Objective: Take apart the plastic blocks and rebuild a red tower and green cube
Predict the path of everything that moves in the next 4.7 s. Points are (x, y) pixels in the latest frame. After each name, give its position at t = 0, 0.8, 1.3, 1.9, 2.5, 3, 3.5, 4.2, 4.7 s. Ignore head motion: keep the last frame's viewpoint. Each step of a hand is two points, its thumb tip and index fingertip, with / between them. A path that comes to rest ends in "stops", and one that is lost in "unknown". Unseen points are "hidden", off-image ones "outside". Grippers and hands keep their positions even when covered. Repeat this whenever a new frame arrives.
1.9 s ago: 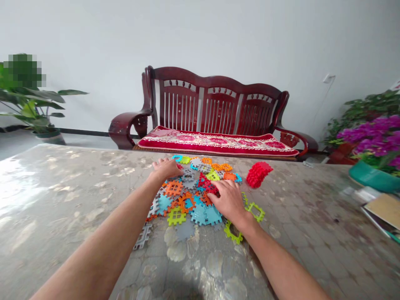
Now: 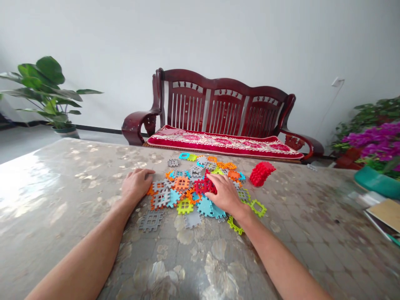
red plastic tile: (201, 187) (199, 189) (198, 189) (206, 183) (270, 162) (268, 164) hidden hidden hidden
red lattice tile: (211, 187) hidden hidden hidden (217, 191) (217, 191) (217, 191) (269, 158) (270, 163)
right hand: (207, 193)/(205, 176) (203, 194)/(199, 178) (199, 195)/(197, 180) (204, 188)/(204, 176) (266, 163)/(276, 158) (246, 170)/(246, 162) (219, 196)/(212, 182) (265, 159)/(270, 154) (265, 162)/(270, 158)

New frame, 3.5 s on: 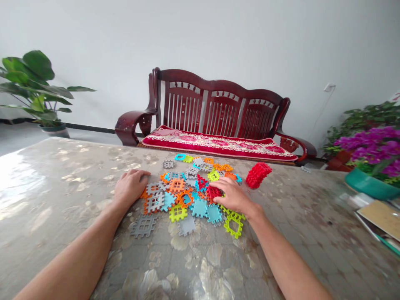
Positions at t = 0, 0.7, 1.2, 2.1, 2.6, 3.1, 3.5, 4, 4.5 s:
red lattice tile: (214, 194) (265, 160) (266, 165) (262, 165) hidden hidden hidden hidden hidden
red plastic tile: (202, 182) (202, 182) (202, 182) (202, 182) (202, 182) (215, 184) (233, 175) (266, 162) (263, 164)
right hand: (215, 199)/(208, 185) (261, 161)/(266, 157) (261, 164)/(267, 161) (255, 168)/(265, 157) (198, 190)/(199, 177) (213, 190)/(213, 182) (234, 182)/(232, 170) (264, 166)/(270, 154) (242, 177)/(240, 169)

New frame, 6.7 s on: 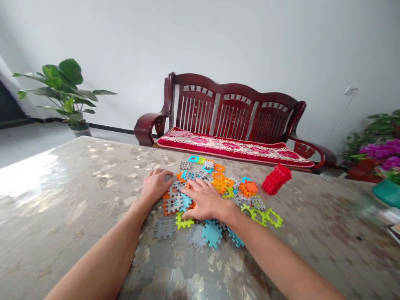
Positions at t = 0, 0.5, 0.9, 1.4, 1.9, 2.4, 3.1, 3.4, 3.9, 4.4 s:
left hand: (171, 179)/(172, 175) (169, 179)/(171, 175) (168, 179)/(171, 175) (168, 179)/(171, 175) (168, 179)/(171, 175) (168, 179)/(171, 175) (168, 179)/(171, 175) (168, 179)/(171, 175) (169, 176)/(171, 175) (182, 185)/(183, 173)
right hand: (184, 219)/(181, 191) (200, 195)/(200, 182) (224, 176)/(219, 173) (217, 196)/(213, 184) (236, 180)/(232, 177) (202, 215)/(201, 203) (226, 205)/(223, 187) (207, 245)/(202, 219) (229, 184)/(227, 175) (232, 190)/(228, 183)

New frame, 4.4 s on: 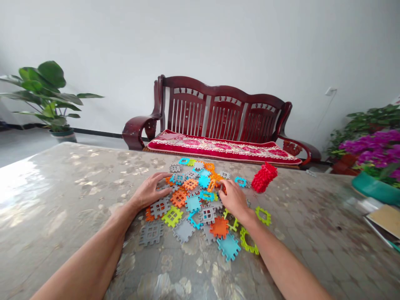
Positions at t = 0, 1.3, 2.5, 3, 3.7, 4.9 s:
left hand: (171, 188)/(173, 175) (155, 176)/(159, 174) (174, 188)/(180, 183) (154, 171)/(154, 168) (148, 177)/(152, 170) (160, 172)/(160, 167)
right hand: (222, 190)/(218, 183) (219, 204)/(218, 183) (237, 193)/(237, 180) (238, 201)/(235, 194) (239, 192)/(239, 181) (242, 190)/(238, 187)

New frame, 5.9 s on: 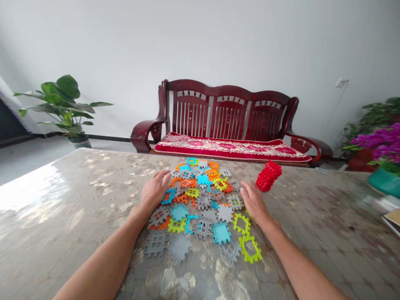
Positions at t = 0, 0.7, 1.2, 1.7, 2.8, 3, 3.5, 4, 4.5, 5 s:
pile of colorful plastic tiles: (200, 206) (199, 208) (203, 210) (203, 211) (203, 214) (203, 217) (206, 214) (207, 210) (203, 205) (206, 213)
lime green frame tile: (250, 248) (250, 248) (250, 248) (250, 248) (250, 248) (250, 248) (250, 248) (250, 248) (252, 243) (248, 239)
left hand: (170, 175)/(172, 173) (171, 172)/(175, 172) (196, 162)/(194, 159) (202, 167)/(202, 167) (219, 174)/(218, 174) (222, 179)/(222, 176) (205, 267)/(218, 224) (218, 251)/(226, 221) (244, 257)/(251, 232) (172, 188)/(172, 177)
right hand: (241, 188)/(238, 183) (244, 185)/(239, 182) (239, 187)/(235, 181) (233, 188)/(230, 183) (240, 183)/(234, 183) (241, 183)/(235, 182) (241, 183)/(235, 182) (243, 184)/(237, 183) (245, 183)/(238, 183) (248, 183)/(241, 182)

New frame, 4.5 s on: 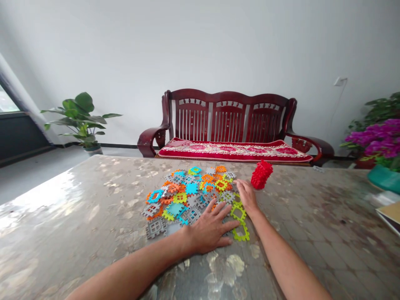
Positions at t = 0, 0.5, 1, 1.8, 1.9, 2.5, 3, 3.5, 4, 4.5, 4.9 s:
left hand: (234, 245)/(241, 224) (171, 186)/(172, 177) (161, 193)/(161, 186) (162, 193)/(163, 187) (162, 193)/(162, 187) (157, 190)/(158, 185) (153, 185)/(154, 182) (154, 188)/(157, 186) stops
right hand: (238, 181)/(233, 182) (240, 181)/(235, 181) (234, 188)/(232, 185) (237, 184)/(235, 184) (238, 184)/(235, 183) (244, 185)/(243, 183) (260, 167)/(280, 160) (257, 165)/(273, 161) (256, 166)/(273, 162) (252, 184)/(275, 176) (252, 182)/(272, 174)

